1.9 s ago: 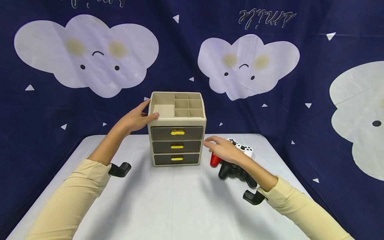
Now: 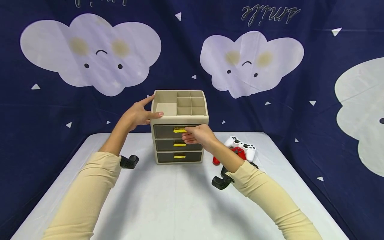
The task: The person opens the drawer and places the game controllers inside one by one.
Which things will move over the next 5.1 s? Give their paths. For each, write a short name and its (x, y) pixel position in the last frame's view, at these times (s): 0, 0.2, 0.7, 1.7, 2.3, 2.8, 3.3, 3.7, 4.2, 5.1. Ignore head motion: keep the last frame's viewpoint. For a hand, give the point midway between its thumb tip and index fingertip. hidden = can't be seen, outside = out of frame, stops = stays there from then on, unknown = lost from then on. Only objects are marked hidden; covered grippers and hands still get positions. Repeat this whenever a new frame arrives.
translucent gray drawer with gold handle: (179, 131) (179, 133) (179, 141) (178, 153) (179, 157) stops
black game controller: (227, 170) (227, 170) (227, 170) (227, 170) (227, 170) (227, 170) (227, 170) (227, 170) (227, 170) (238, 169)
right hand: (183, 132) (184, 133) (185, 142) (184, 156) (185, 161) (196, 150) (221, 134) (235, 141) (243, 156) (243, 168)

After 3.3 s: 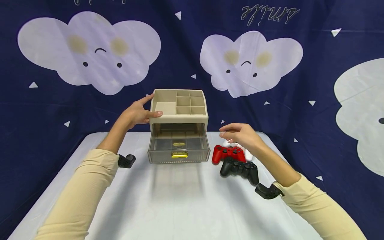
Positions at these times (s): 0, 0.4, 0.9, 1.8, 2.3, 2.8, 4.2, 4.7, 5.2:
black game controller: (239, 169) (239, 169) (239, 169) (238, 167) (238, 167) (238, 162) (221, 116) (198, 114) (183, 124)
right hand: (221, 133) (235, 141) (242, 155) (242, 168) (243, 169) (243, 163) (225, 117) (204, 116) (189, 125)

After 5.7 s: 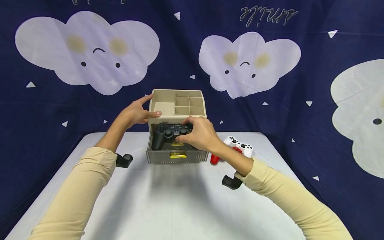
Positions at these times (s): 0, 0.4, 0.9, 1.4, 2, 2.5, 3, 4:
right hand: (179, 132) (180, 134) (180, 136) (179, 138) (179, 139) (179, 138) (182, 131) (181, 169)

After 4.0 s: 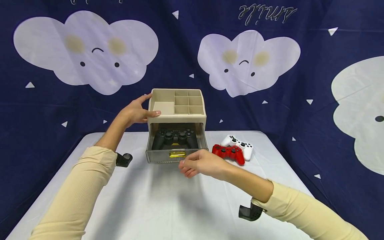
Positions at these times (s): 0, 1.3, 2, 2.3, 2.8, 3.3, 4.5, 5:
translucent gray drawer with gold handle: (177, 156) (177, 153) (176, 141) (176, 136) (176, 131) stops
right hand: (180, 168) (181, 156) (180, 142) (179, 137) (178, 132) (178, 130) (182, 146) (180, 146)

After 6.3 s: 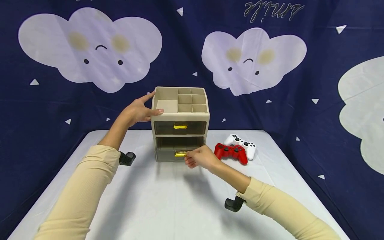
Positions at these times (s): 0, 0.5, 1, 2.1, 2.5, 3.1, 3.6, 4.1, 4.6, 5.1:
translucent gray drawer with gold handle: (180, 155) (179, 160) (179, 166) stops
right hand: (185, 157) (184, 165) (185, 171) (201, 152) (221, 134) (235, 138) (236, 147) (234, 150) stops

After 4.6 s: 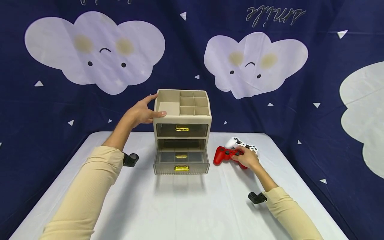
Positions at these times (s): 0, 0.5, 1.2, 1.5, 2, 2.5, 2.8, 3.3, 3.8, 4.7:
red game controller: (230, 155) (230, 156) (228, 157) (229, 152) (227, 145) (221, 142) (210, 141) (192, 139) (182, 142) (181, 149)
right hand: (235, 154) (234, 155) (233, 156) (234, 152) (234, 143) (229, 142) (218, 141) (198, 140) (189, 143) (185, 149)

